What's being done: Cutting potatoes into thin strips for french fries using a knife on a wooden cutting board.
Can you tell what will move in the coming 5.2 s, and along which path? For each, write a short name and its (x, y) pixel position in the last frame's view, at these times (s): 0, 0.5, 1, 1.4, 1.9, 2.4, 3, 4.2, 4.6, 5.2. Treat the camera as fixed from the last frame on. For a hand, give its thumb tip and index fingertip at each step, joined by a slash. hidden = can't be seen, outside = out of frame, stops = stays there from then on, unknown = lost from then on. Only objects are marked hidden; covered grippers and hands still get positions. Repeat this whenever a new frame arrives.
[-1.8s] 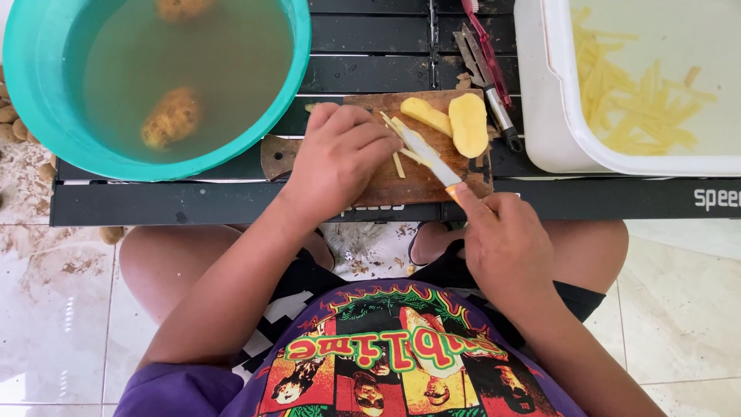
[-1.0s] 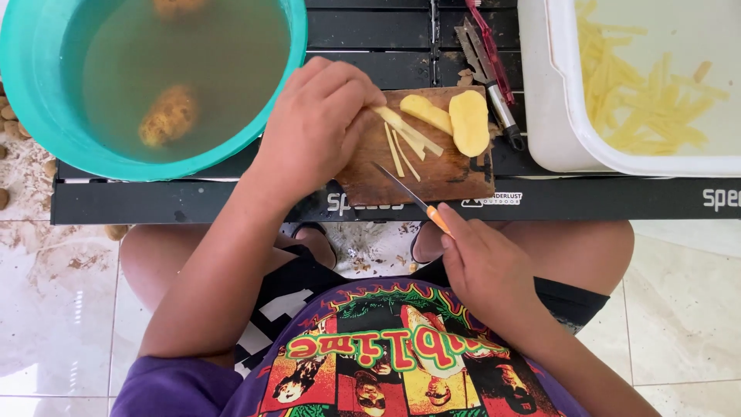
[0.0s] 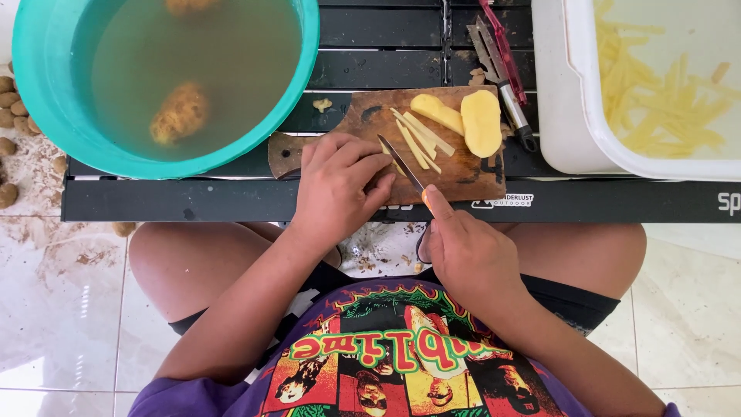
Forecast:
orange-handled knife: (417, 185) (417, 184) (418, 182) (415, 176) (423, 198) (449, 206) (482, 174) (457, 187) (530, 159) outside
bunch of thin potato strips: (421, 138) (421, 138) (421, 138) (421, 138) (421, 138) (421, 138) (410, 149) (419, 150) (509, 87) (732, 19)
left hand: (393, 167)/(392, 159) (392, 169)/(392, 159) (393, 170)/(391, 160) (392, 168)/(391, 158) (391, 175)/(388, 155) (388, 177)/(389, 150) (389, 155)/(384, 148) (411, 165)/(409, 156) (480, 109)/(477, 97) (678, 31)/(722, 4)
right hand: (436, 221)/(427, 185) (438, 221)/(429, 183) (441, 220)/(430, 184) (437, 226)/(429, 180) (449, 243)/(436, 210) (474, 243)/(467, 216) (514, 197)/(506, 171) (472, 203)/(466, 179) (558, 200)/(550, 153) outside

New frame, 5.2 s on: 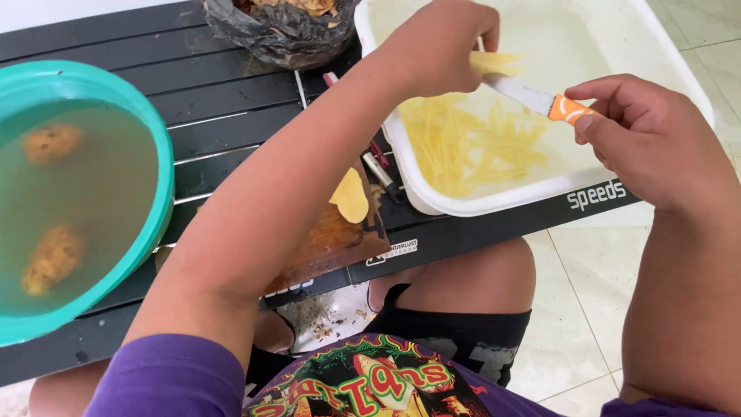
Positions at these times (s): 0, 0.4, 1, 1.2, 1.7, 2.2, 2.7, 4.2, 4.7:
orange-handled knife: (544, 104) (589, 74) (587, 72) (586, 74) (588, 77) (583, 78) (577, 79) (580, 74) (591, 70)
bunch of thin potato strips: (491, 63) (456, 105) (454, 124) (447, 122) (465, 184) (482, 128) (479, 131) (472, 107) (492, 50)
left hand: (461, 77)/(478, 54) (439, 108)/(449, 100) (428, 119)/(431, 124) (411, 152)/(440, 132) (428, 175)/(435, 171) (471, 145)/(461, 113) (440, 128)/(456, 144) (429, 114)/(448, 114) (469, 81)/(479, 76)
right hand: (585, 126)/(570, 100) (624, 106)/(621, 75) (620, 109)/(619, 77) (617, 111)/(618, 78) (620, 111)/(621, 80) (616, 111)/(616, 80) (610, 113)/(609, 82) (609, 110)/(611, 76) (616, 108)/(619, 76)

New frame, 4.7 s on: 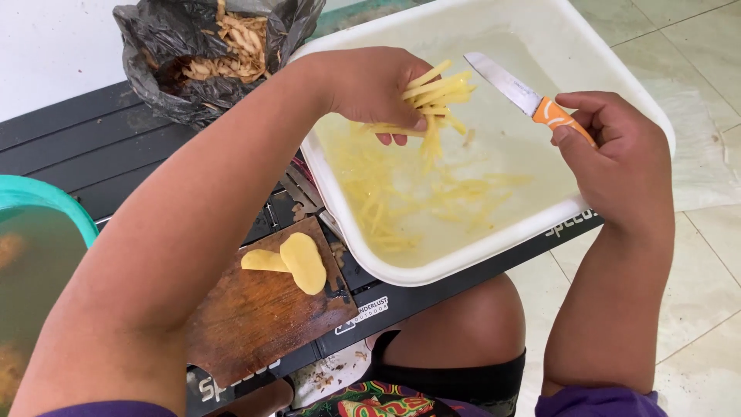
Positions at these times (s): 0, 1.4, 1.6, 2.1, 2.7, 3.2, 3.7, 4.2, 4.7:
orange-handled knife: (533, 104) (526, 99) (528, 99) (538, 86) (369, 267) (263, 320) (264, 322) (263, 317) (251, 304)
narrow peeled potato wedge: (264, 261) (264, 261) (264, 261) (261, 274) (209, 299) (234, 299) (236, 305) (238, 302) (234, 300)
left hand: (414, 131)/(423, 124) (337, 127)/(364, 89) (279, 166)/(281, 134) (234, 286)/(243, 273) (247, 322)/(205, 302) (251, 324)/(228, 304) (246, 331)/(222, 301) (247, 326)/(223, 299) (256, 320)/(227, 298)
right hand: (563, 138)/(560, 107) (559, 133)/(554, 101) (563, 130)/(558, 97) (572, 114)/(567, 83) (393, 316)/(402, 266) (289, 355)/(277, 319) (302, 366)/(281, 321) (302, 370)/(280, 318) (283, 346)/(256, 305)

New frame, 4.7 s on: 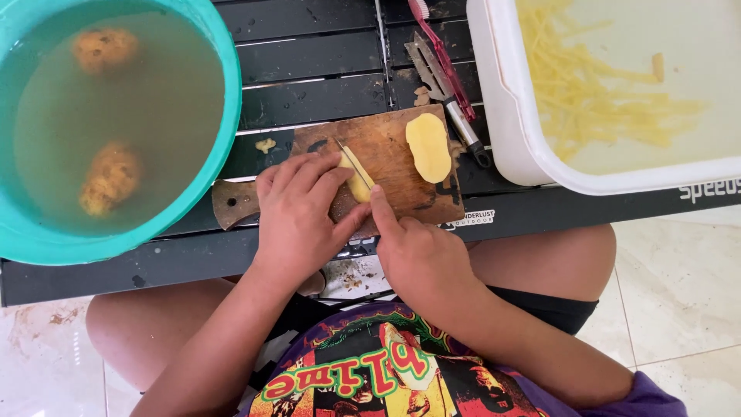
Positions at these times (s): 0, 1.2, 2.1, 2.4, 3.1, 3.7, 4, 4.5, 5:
orange-handled knife: (368, 185) (382, 204) (396, 208) (381, 209) (402, 200) (417, 203) (410, 207) (386, 209) (372, 211)
narrow peeled potato wedge: (355, 175) (356, 178) (355, 184) (355, 185) (365, 187) (368, 184) (343, 173) (349, 186) (352, 186)
left hand: (372, 201)/(352, 171) (359, 200)/(346, 171) (365, 197)/(350, 175) (361, 197)/(347, 180) (361, 193)/(365, 164) (345, 186)/(354, 171) (333, 181)/(321, 185) (353, 200)/(346, 189) (352, 205)/(341, 180)
right hand: (388, 235)/(375, 188) (408, 261)/(401, 210) (419, 252)/(412, 206) (406, 257)/(391, 210) (429, 240)/(408, 204) (441, 241)/(423, 198) (437, 247)/(421, 206) (406, 259)/(400, 210) (396, 268)/(390, 216)

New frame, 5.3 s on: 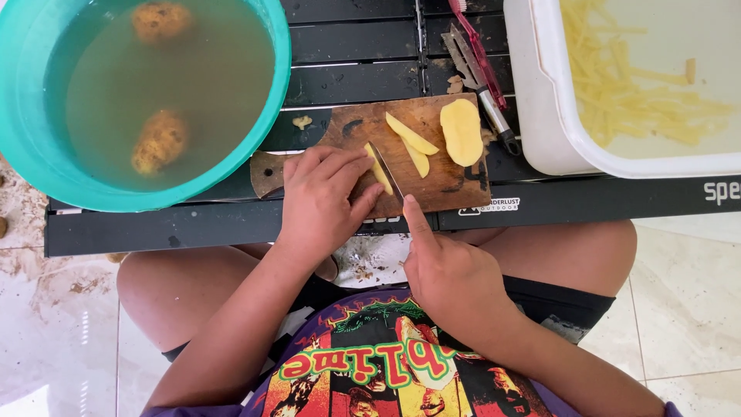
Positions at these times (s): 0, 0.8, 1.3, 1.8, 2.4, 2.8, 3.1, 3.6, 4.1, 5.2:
orange-handled knife: (398, 192) (414, 190) (423, 187) (424, 181) (413, 175) (412, 176) (412, 174) (420, 190) (424, 189) (403, 196)
left hand: (375, 187)/(369, 159) (378, 182)/(375, 158) (390, 159)/(389, 170) (389, 177)/(385, 162) (386, 186)/(388, 162) (386, 186)/(389, 161) (386, 187)/(390, 159) (386, 186)/(377, 156) (370, 175)/(369, 171) (370, 170)/(366, 173)
right hand: (415, 251)/(415, 197) (433, 235)/(423, 189) (458, 235)/(431, 197) (441, 224)/(432, 183) (431, 221)/(422, 179) (431, 220)/(422, 181) (429, 225)/(421, 181) (446, 231)/(432, 192) (441, 230)/(437, 190) (423, 236)/(415, 197)

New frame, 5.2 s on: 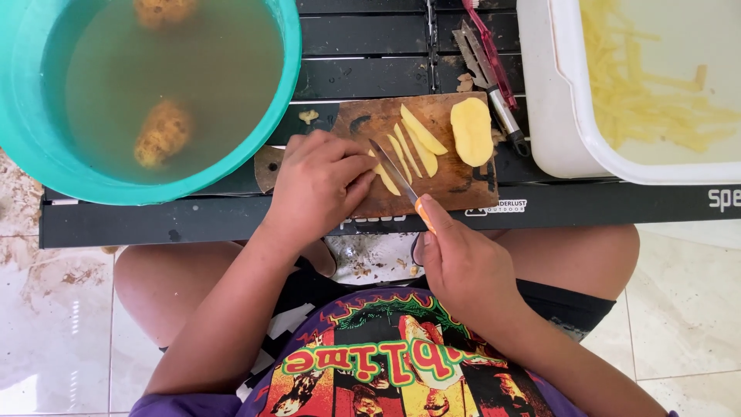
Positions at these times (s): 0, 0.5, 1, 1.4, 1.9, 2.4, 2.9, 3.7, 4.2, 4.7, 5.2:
orange-handled knife: (410, 195) (402, 198) (396, 195) (408, 209) (416, 221) (474, 206) (477, 203) (476, 202) (470, 207) (479, 214) (503, 193)
small bunch of thin potato strips: (403, 154) (403, 154) (403, 154) (403, 154) (403, 154) (400, 163) (400, 171) (403, 168) (505, 95) hidden hidden
left hand: (377, 168)/(373, 171) (376, 172)/(376, 171) (377, 171)/(375, 173) (372, 170)/(373, 162) (364, 179)/(360, 173) (381, 162)/(382, 153) (380, 150)/(389, 146) (370, 165)/(383, 151) (445, 126)/(448, 93) (562, 26)/outside (404, 138)/(417, 130)
right hand: (429, 235)/(422, 196) (422, 242)/(412, 200) (414, 239)/(404, 194) (428, 263)/(423, 215) (445, 263)/(435, 222) (505, 250)/(501, 212) (502, 241)/(501, 205) (503, 236)/(499, 203) (498, 247)/(498, 210) (504, 253)/(504, 218) (529, 233)/(529, 198)

